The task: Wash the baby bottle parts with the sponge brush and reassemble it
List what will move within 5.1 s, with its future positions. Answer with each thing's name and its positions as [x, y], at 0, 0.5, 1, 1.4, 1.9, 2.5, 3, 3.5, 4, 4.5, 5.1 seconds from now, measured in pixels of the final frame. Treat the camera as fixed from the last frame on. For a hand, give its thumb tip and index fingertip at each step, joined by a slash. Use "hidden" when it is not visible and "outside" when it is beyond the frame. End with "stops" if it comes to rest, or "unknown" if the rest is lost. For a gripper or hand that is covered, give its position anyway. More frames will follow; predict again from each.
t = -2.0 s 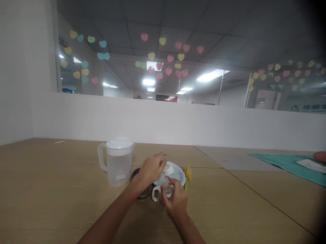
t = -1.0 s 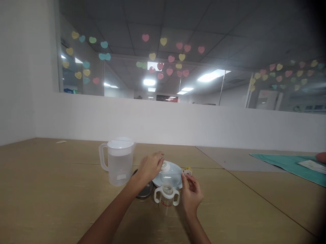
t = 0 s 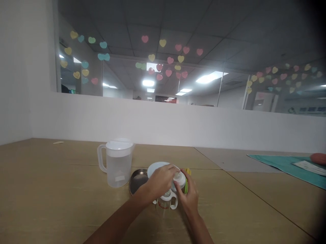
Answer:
translucent plastic pitcher: [119, 163] [119, 163] [119, 163] [119, 163] [120, 162] [126, 161] [136, 161] [138, 161] [140, 168] [126, 161] [119, 162]
white screw collar ring: [179, 180] [181, 184] [181, 180] [175, 184] [175, 184] [167, 183] stops
clear silicone nipple: [178, 174] [179, 180] [154, 169] hidden hidden hidden hidden hidden hidden hidden hidden
left hand: [173, 174]/[181, 174] [181, 179]/[183, 181] [155, 171]/[157, 168] [139, 150]/[138, 152] [104, 141]/[107, 142] [117, 140]/[110, 138] [145, 147]/[140, 139] [141, 143]/[137, 138] [151, 148]/[149, 140] [118, 139]/[111, 136] [106, 142]/[104, 141]
right hand: [176, 181]/[182, 171] [176, 183]/[181, 174] [177, 178]/[182, 173] [171, 180]/[176, 182] [171, 180]/[175, 181] [172, 181]/[174, 181] [182, 181]/[176, 186] [172, 186]/[173, 198] [171, 186]/[172, 198] [171, 186]/[172, 197] [180, 181]/[178, 192]

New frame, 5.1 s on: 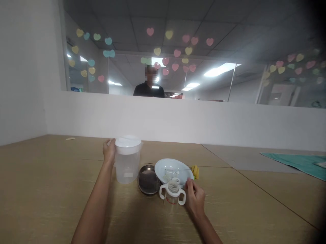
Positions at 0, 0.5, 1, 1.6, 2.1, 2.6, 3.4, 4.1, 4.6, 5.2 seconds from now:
yellow sponge brush with green handle: [196, 173] [196, 173] [196, 173] [196, 173] [196, 175] [201, 174] [186, 160] [178, 166] [176, 170] [184, 164]
bottle straw with disc and weighted tip: hidden hidden hidden [175, 179] [175, 179] [174, 177] [173, 160] [161, 151] [162, 153] [148, 179]
left hand: [115, 139]/[112, 139] [157, 147]/[160, 147] unknown
right hand: [189, 179]/[187, 190] [194, 181]/[195, 184] [192, 187]/[192, 187] [193, 186]/[194, 184] [193, 184]/[195, 184] [202, 184]/[202, 182] [191, 178]/[190, 174] [193, 178]/[191, 175] [189, 181]/[190, 181] [194, 178]/[195, 178]

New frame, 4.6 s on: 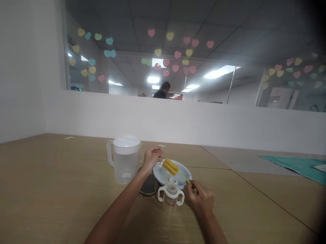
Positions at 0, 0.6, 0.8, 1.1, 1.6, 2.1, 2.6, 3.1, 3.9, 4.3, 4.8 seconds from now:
yellow sponge brush with green handle: [175, 170] [182, 164] [184, 163] [184, 163] [183, 164] [175, 167] [173, 171] [176, 169] [180, 163] stops
clear bottle cap: [167, 175] [167, 175] [167, 175] [168, 174] [168, 174] [164, 160] [167, 168] [169, 165] [147, 168] [148, 174] [148, 174]
bottle straw with disc and weighted tip: [160, 152] [146, 179] [142, 185] [142, 180] stops

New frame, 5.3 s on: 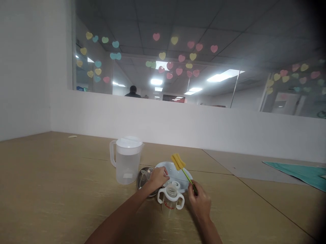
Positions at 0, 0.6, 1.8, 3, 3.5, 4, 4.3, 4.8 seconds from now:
baby bottle with white handles: [171, 198] [171, 198] [171, 198] [171, 198] [171, 198] [171, 198] [171, 198] [174, 190]
yellow sponge brush with green handle: [181, 165] [179, 168] [189, 164] [180, 168] [184, 166] [183, 167] [184, 166] [186, 166]
white screw collar ring: [174, 184] [174, 184] [176, 185] [175, 156] [153, 176] [151, 187] stops
clear silicone nipple: [167, 179] [171, 163] hidden hidden [150, 186] hidden hidden hidden
left hand: [167, 177]/[167, 174] [168, 159]/[170, 157] [175, 182]/[179, 184] [172, 153]/[170, 153] [153, 176]/[154, 175] [150, 186]/[152, 182] [175, 188]/[179, 185] [176, 196]/[181, 178]

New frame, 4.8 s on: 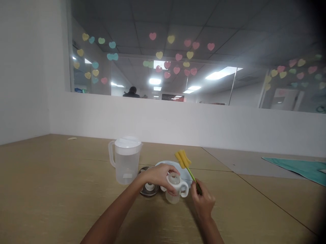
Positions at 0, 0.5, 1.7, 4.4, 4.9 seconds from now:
baby bottle with white handles: [173, 188] [157, 161] [177, 186] [174, 198] [174, 198]
yellow sponge brush with green handle: [185, 164] [175, 170] [195, 188] [191, 188] [191, 188]
left hand: [176, 194]/[180, 176] [161, 163]/[168, 157] [181, 179]/[173, 153] [167, 160]/[169, 161] [171, 165]/[173, 165]
right hand: [195, 182]/[194, 180] [188, 184]/[187, 182] [195, 186]/[196, 185] [201, 178]/[202, 179] [201, 175]/[201, 178]

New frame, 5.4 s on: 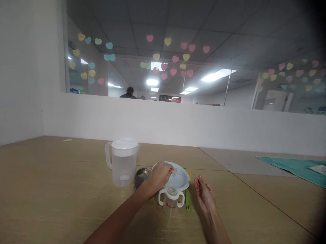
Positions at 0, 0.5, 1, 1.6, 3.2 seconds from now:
clear silicone nipple: [173, 171] [171, 168] [171, 168] [169, 169] [183, 175]
left hand: [172, 170]/[173, 172] [165, 169]/[170, 170] [167, 167]/[170, 167] [166, 167]/[169, 169] [179, 176]/[182, 176]

